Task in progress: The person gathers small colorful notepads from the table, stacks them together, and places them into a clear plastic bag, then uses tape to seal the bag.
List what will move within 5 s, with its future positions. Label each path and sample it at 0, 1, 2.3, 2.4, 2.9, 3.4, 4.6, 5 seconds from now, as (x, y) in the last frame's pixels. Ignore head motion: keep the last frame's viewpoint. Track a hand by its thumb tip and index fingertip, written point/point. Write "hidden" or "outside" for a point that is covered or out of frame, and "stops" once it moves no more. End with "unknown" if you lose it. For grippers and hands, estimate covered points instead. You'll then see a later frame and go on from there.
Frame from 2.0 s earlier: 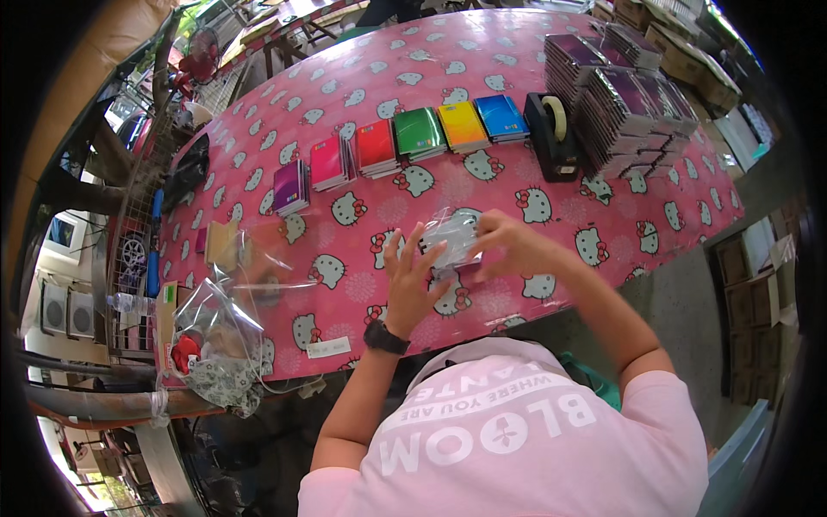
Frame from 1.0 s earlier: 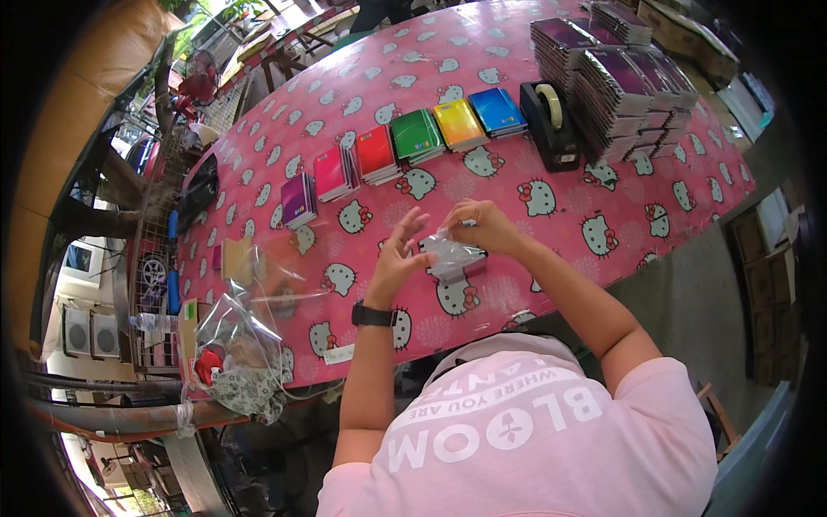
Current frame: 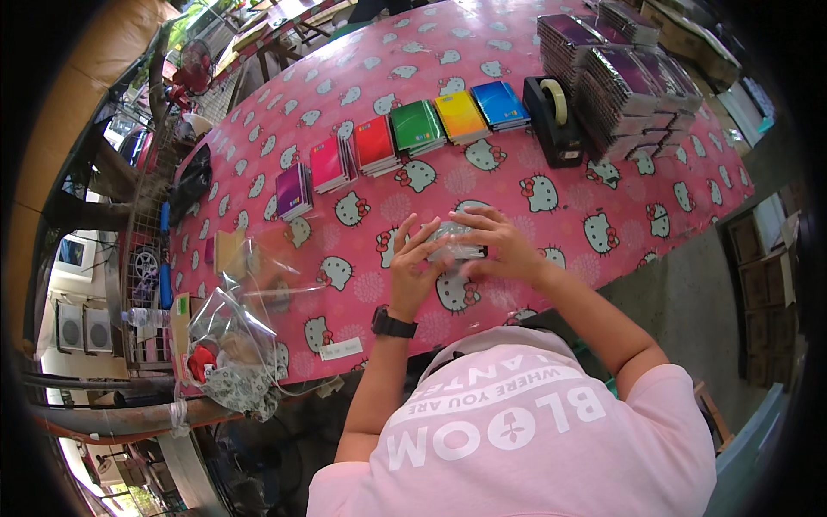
plastic-wrapped notepad bundle with purple cover: (455, 246) (455, 252) (454, 259) (458, 264) (522, 156) (611, 16) hidden hidden
clear plastic wrapping sheet: hidden hidden hidden hidden hidden hidden (301, 274) (322, 285)
left hand: (450, 262)/(447, 238) (480, 289)/(466, 245) (466, 293)/(470, 242) (462, 291)/(470, 241) (515, 136)/(460, 100) (418, 238)/(383, 218) (291, 355)/(295, 351) (297, 329)/(306, 333)
right hand: (464, 269)/(457, 241) (577, 128)/(584, 131) (453, 238)/(462, 228) (453, 240)/(462, 236) (520, 203)/(555, 129) (590, 32)/(598, 13) (288, 321)/(286, 321) (311, 333)/(305, 324)

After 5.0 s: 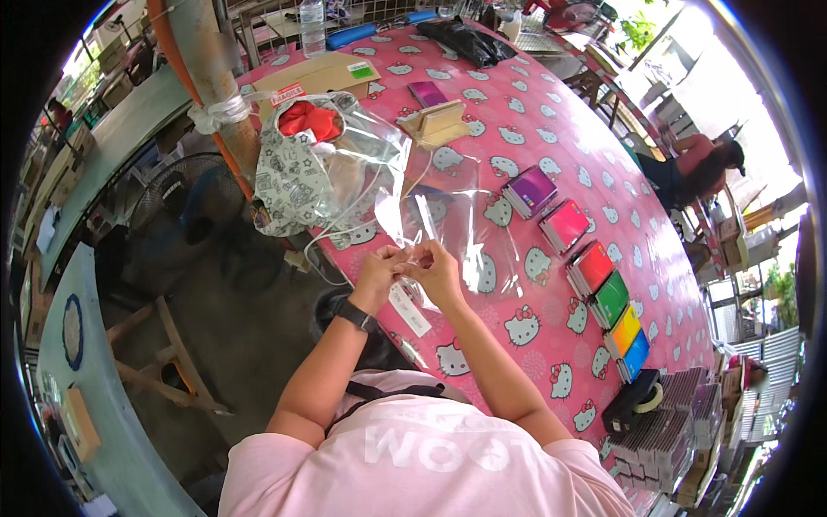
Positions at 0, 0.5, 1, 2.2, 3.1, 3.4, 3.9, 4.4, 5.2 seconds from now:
clear plastic wrapping sheet: (437, 239) (444, 234) (481, 263) (609, 334) (505, 328) (496, 362) stops
purple spiral notepad: (531, 190) (531, 190) (531, 190) (531, 190) (531, 190) (538, 189) (492, 242) (502, 288) (508, 336)
pink spiral notepad: (565, 224) (565, 224) (565, 224) (565, 224) (565, 224) (565, 224) (574, 222) (574, 218) (521, 354)
left hand: (408, 247)/(403, 256) (450, 244)/(444, 244) (389, 171)/(387, 170) (341, 107)/(322, 90) (432, 240)/(427, 205) (395, 196)/(391, 168) (487, 245)/(485, 236) (499, 284)/(501, 279) (514, 344)/(516, 332)
right hand: (407, 264)/(415, 253) (458, 245)/(453, 247) (540, 282)/(533, 282) (602, 355)/(604, 344) (536, 268)/(540, 258) (513, 196)/(518, 180) (532, 211)/(542, 207) (595, 238)/(595, 231) (559, 268)/(570, 254)

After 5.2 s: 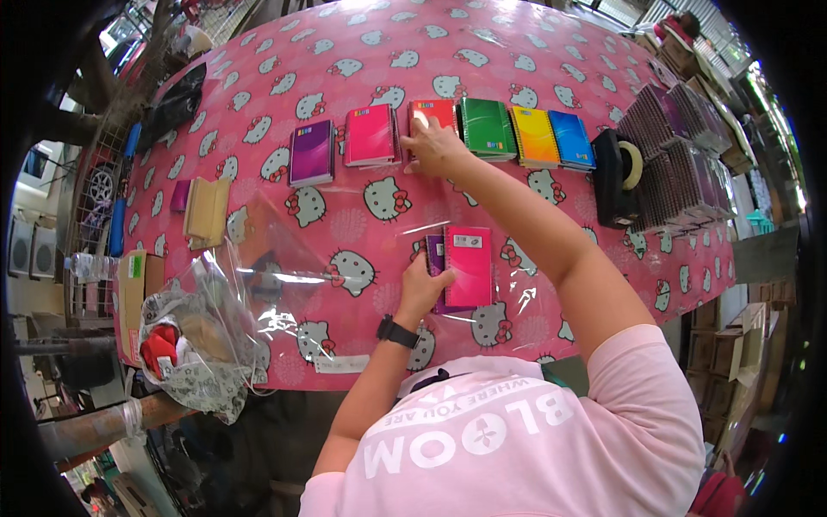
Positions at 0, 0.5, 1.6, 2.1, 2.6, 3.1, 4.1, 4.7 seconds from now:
purple spiral notepad: (437, 271) (433, 263) (431, 255) (433, 257) (428, 260) (439, 247) stops
pink spiral notepad: (468, 266) (463, 279) (435, 251) (438, 251) (441, 248) stops
red spiral notepad: (433, 121) (476, 222) (456, 265) (457, 262) (446, 272) (447, 251) stops
green spiral notepad: (487, 127) (487, 127) (484, 126) (484, 125) (500, 241) (495, 246) stops
left hand: (450, 271)/(441, 257) (446, 265)/(437, 253) (446, 266)/(433, 252) (445, 264)/(435, 253) (409, 235)/(429, 246) (471, 264)/(416, 243) stops
right hand: (412, 164)/(407, 140) (513, 224)/(517, 211) (497, 148)/(492, 141) (501, 137)/(495, 129) (479, 260)/(469, 258) (519, 161)/(520, 144) (530, 147)/(531, 127) (539, 141)/(532, 131)

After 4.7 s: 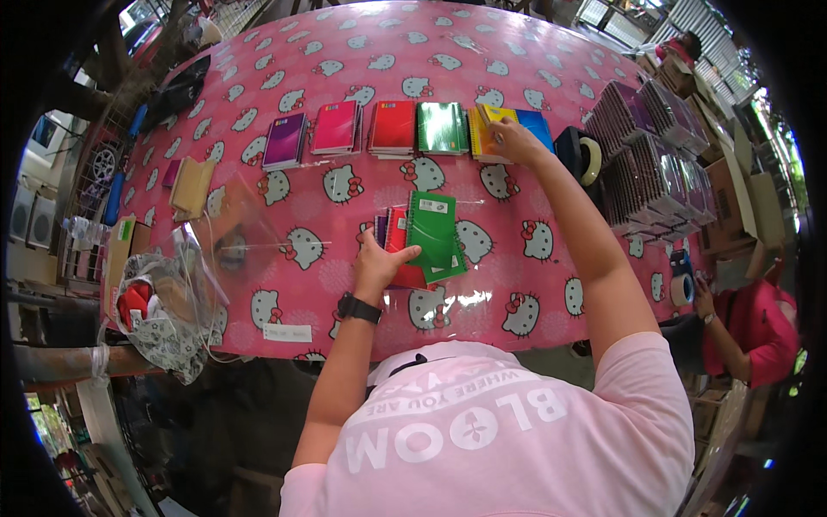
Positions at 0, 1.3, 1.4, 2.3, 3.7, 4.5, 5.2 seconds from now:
clear plastic wrapping sheet: (452, 265) (452, 265) (452, 265) (452, 265) (452, 265) (450, 285) (437, 270)
green spiral notepad: (433, 233) (418, 204) (418, 204) hidden hidden hidden hidden
yellow spiral notepad: (498, 129) (435, 245) (429, 243) hidden hidden hidden hidden
blue spiral notepad: (535, 129) (472, 188) (474, 207) (439, 250) (418, 259) (427, 253) (431, 251)
left hand: (418, 250)/(374, 228) (422, 246)/(370, 225) (421, 245)/(370, 226) (432, 278)/(406, 216) (417, 259)/(401, 230) (413, 242)/(395, 236) (431, 256)/(401, 234)
right hand: (498, 139)/(493, 130) (500, 189)/(502, 169) (486, 228)/(495, 212) (445, 272)/(450, 213) (457, 262)/(482, 216) (460, 271)/(461, 253) (448, 224)/(457, 191)

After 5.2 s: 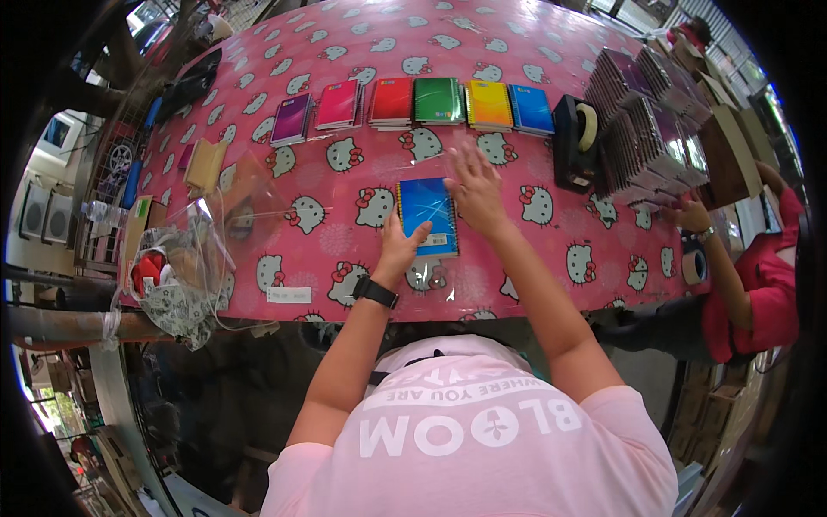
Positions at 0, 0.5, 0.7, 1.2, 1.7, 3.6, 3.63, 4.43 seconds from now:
clear plastic wrapping sheet: (430, 233) (429, 225) (432, 221) (432, 215) (430, 216) (415, 217) (416, 217) (414, 201)
left hand: (427, 222)/(400, 203) (408, 218)/(406, 209) (432, 223)/(396, 204) (414, 225)/(405, 211) (400, 224)/(398, 211) (412, 197)/(413, 170) (409, 194)/(407, 167) (424, 241)/(421, 203)
right hand: (443, 190)/(451, 158) (443, 209)/(465, 189) (439, 196)/(454, 180) (456, 221)/(463, 209) (443, 231)/(456, 207) (426, 202)/(433, 210) (428, 203)/(435, 211) (428, 258)/(429, 193)

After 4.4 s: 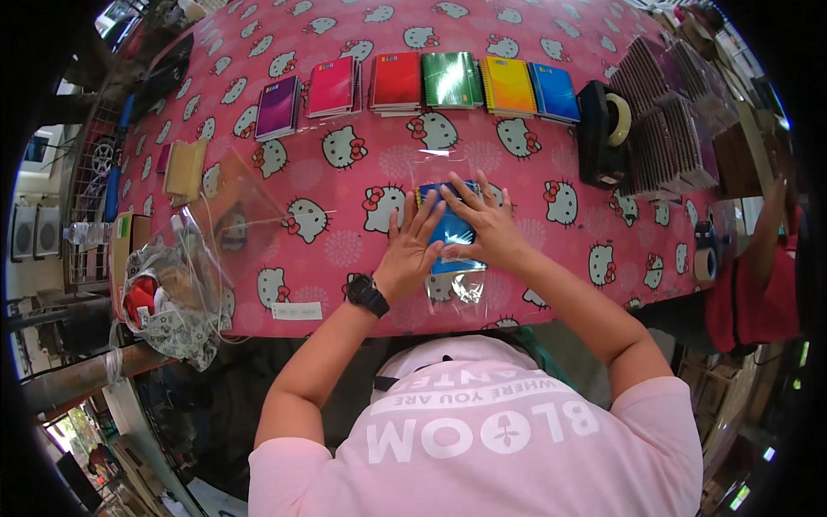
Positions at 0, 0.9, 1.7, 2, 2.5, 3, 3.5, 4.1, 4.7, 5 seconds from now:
clear plastic wrapping sheet: (451, 233) (448, 230) (454, 229) (454, 234) (459, 243) (462, 257) (458, 251) (458, 244) (465, 243) (459, 240)
blue spiral notepad: (451, 230) (448, 222) (454, 221) (454, 240) (458, 255) (461, 267) (459, 259) stops
left hand: (443, 244)/(439, 201) (448, 245)/(447, 196) (436, 236)/(422, 188) (432, 277)/(413, 220) (470, 284)/(431, 225) (449, 291)/(444, 266) (409, 294)/(420, 259) (416, 300)/(459, 269) (423, 298)/(465, 267) (423, 304)/(461, 268)
right hand: (446, 261)/(447, 188) (617, 150)/(617, 154) (487, 235)/(494, 209) (499, 259)/(492, 211) (483, 267)/(482, 209) (505, 282)/(512, 238) (517, 293)/(492, 273) (594, 183)/(591, 163) (606, 184)/(604, 185) (514, 196)/(516, 205)

